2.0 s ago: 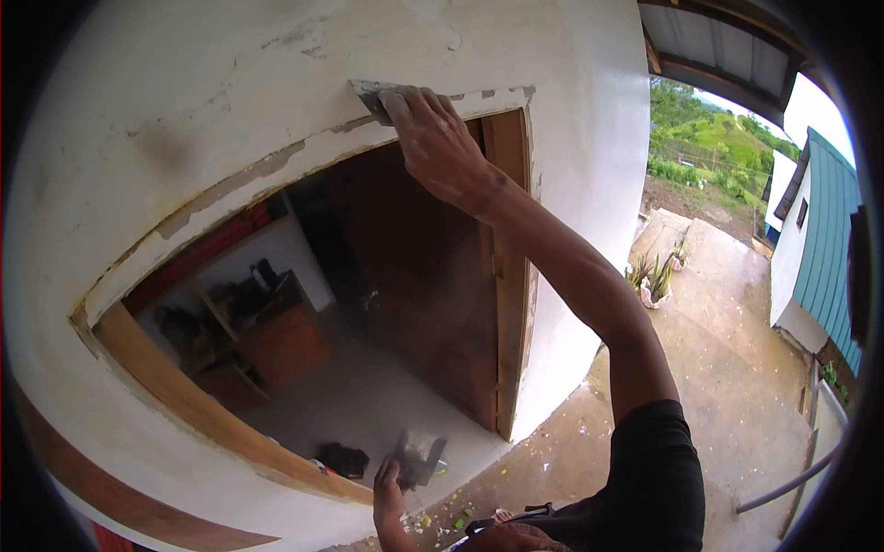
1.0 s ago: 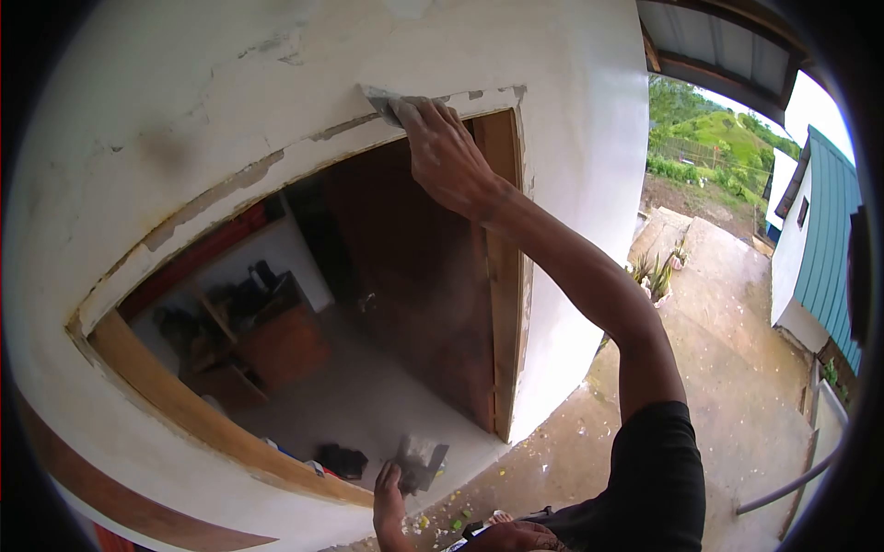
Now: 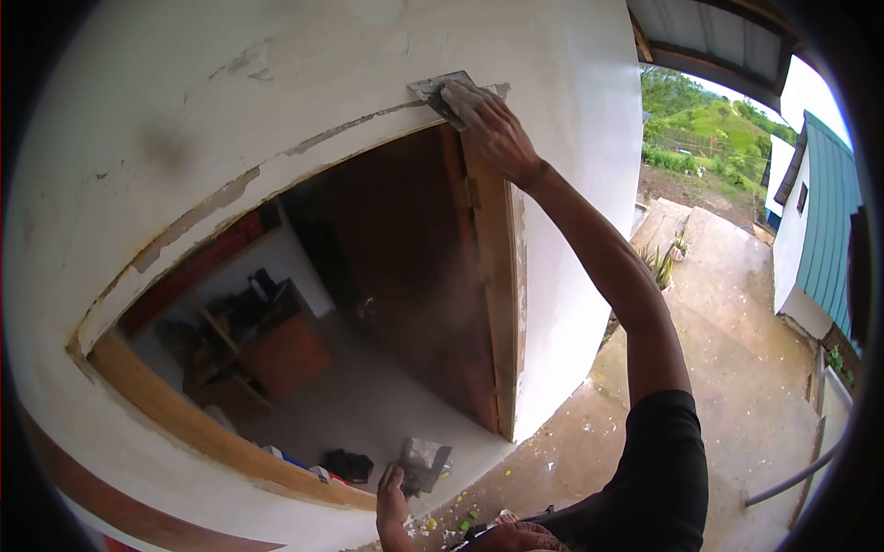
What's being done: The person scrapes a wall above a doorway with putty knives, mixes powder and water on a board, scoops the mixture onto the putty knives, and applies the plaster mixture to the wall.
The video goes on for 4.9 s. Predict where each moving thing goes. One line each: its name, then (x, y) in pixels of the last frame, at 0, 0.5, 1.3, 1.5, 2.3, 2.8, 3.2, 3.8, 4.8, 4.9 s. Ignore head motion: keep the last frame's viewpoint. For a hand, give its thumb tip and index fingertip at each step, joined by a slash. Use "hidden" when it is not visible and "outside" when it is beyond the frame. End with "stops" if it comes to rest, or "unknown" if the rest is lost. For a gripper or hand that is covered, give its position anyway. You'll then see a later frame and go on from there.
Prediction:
metal putty knife: (443, 94) (316, 77) (329, 89) (331, 74) (342, 14) (402, 64) (400, 4) outside (455, 54) (462, 17)
putty knife loaded with plaster: (424, 464) (415, 471) (408, 479) (411, 476) (407, 478) (414, 471) (423, 465) (425, 461) stops
left hand: (402, 477)/(404, 467) (394, 479)/(396, 470) (384, 487)/(395, 481) (385, 481)/(396, 475) (380, 485)/(393, 478) (390, 478)/(401, 472) (400, 473)/(404, 466) (401, 467)/(408, 460) stops
right hand: (476, 120)/(450, 91) (320, 112)/(320, 89) (369, 96)/(332, 70) (342, 25)/outside (374, 13)/outside (448, 77)/(405, 66) (442, 19)/outside (448, 8)/outside (481, 69)/(457, 41) (483, 36)/(462, 12)

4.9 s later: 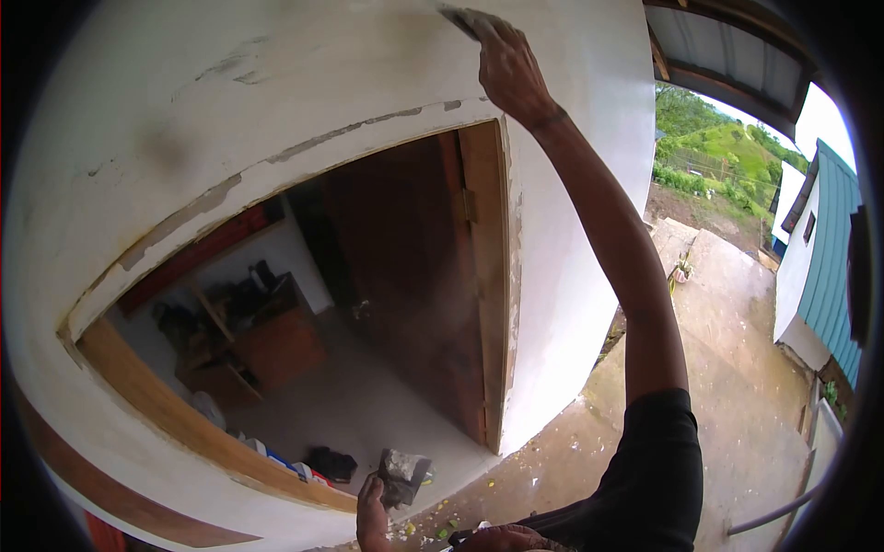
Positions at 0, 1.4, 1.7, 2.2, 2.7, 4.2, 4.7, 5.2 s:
metal putty knife: (463, 21) (455, 24) (442, 109) (320, 73) (512, 14) outside (517, 97) (518, 111)
left hand: (377, 478)/(388, 473) (386, 474)/(398, 469) (388, 475)/(397, 470) (382, 483)/(385, 474) (373, 491)/(391, 491) (388, 470)/(397, 466) (382, 472)/(389, 467) (390, 470)/(398, 465)
right hand: (485, 42)/(462, 15) (484, 51)/(463, 17) (470, 134)/(450, 100) (324, 118)/(326, 95) (523, 25)/(521, 17) (527, 7)/outside (546, 119)/(528, 88) (538, 133)/(530, 103)

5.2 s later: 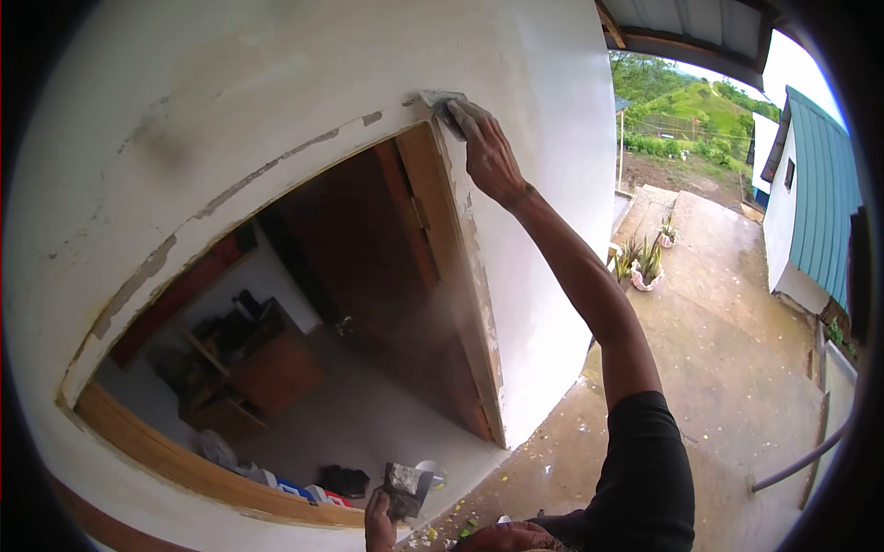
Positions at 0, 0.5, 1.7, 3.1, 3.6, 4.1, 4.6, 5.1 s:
metal putty knife: (445, 109) (403, 91) (422, 69) (425, 102) (469, 118) (527, 429) (429, 467) (456, 468)
putty knife loaded with plaster: (406, 489) (409, 490) (418, 478) (409, 490) (410, 487) (404, 469) (427, 471) (442, 466)
left hand: (382, 489)/(390, 483) (384, 493)/(393, 486) (391, 482)/(398, 474) (382, 493)/(387, 485) (381, 490)/(386, 481) (380, 486)/(380, 478) (408, 480)/(415, 475) (420, 476)/(418, 468)
right hand: (470, 128)/(456, 98) (438, 114)/(416, 89) (442, 96)/(425, 66) (463, 123)/(429, 94) (502, 136)/(478, 111) (539, 437)/(532, 428) (451, 478)/(435, 469) (475, 463)/(464, 464)

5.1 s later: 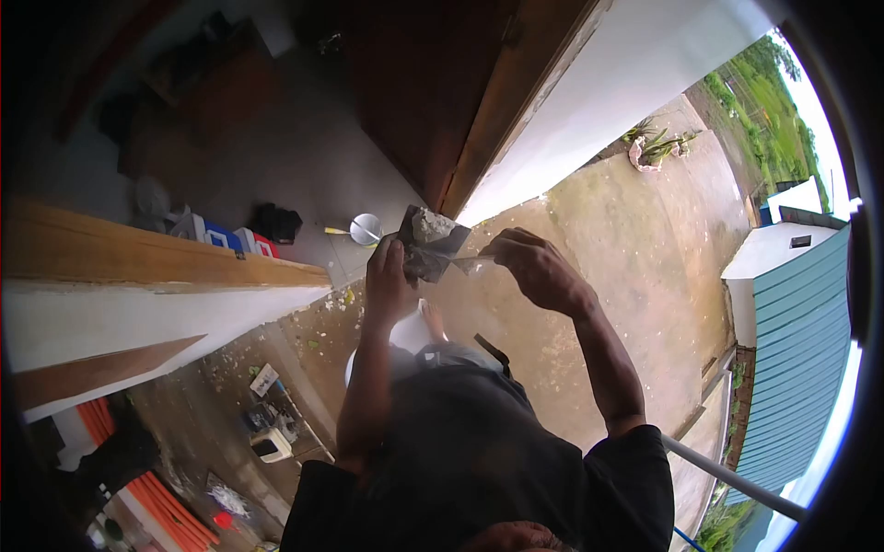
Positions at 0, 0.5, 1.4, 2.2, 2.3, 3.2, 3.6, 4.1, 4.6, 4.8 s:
metal putty knife: (471, 261) (624, 154) hidden hidden hidden hidden hidden hidden hidden hidden
putty knife loaded with plaster: (431, 243) (400, 237) (348, 243) (354, 234) (356, 230) (378, 227) (364, 238) (391, 242) (380, 244) (390, 247)
left hand: (400, 250)/(396, 236) (368, 238)/(373, 233) (324, 253)/(326, 240) (329, 239)/(330, 230) (334, 234)/(335, 227) (346, 228)/(350, 221) (335, 244)/(333, 233) (355, 245)/(367, 241) (353, 251)/(349, 240) (358, 252)/(354, 244)
right hand: (500, 263)/(483, 258) (639, 166)/(626, 141) unknown

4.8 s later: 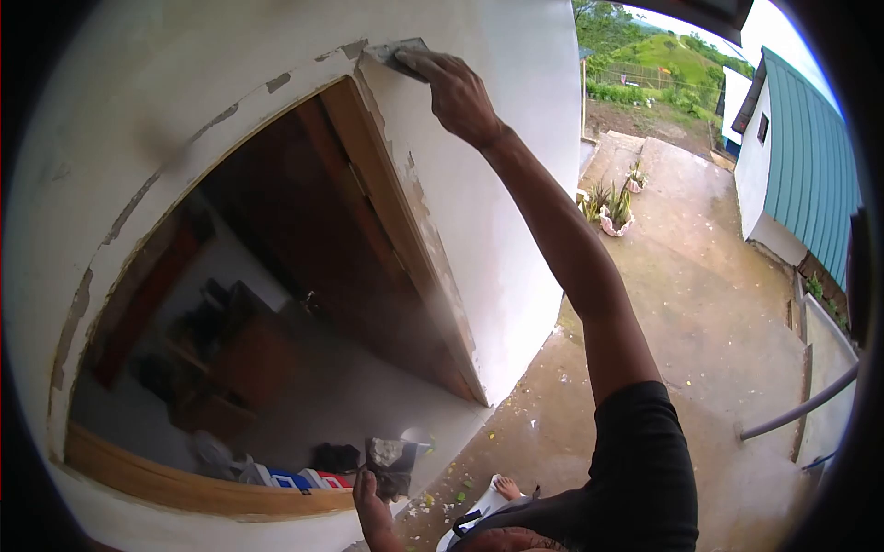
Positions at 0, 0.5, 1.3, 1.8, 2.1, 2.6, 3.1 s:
metal putty knife: (398, 57) (396, 20) (411, 120) (405, 5) (432, 127) (431, 101) (379, 91)
right hand: (436, 76)/(406, 54) (427, 36)/(401, 12) (443, 141)/(412, 119) (428, 14)/outside (464, 129)/(430, 110) (458, 125)/(441, 96) (410, 113)/(392, 86)

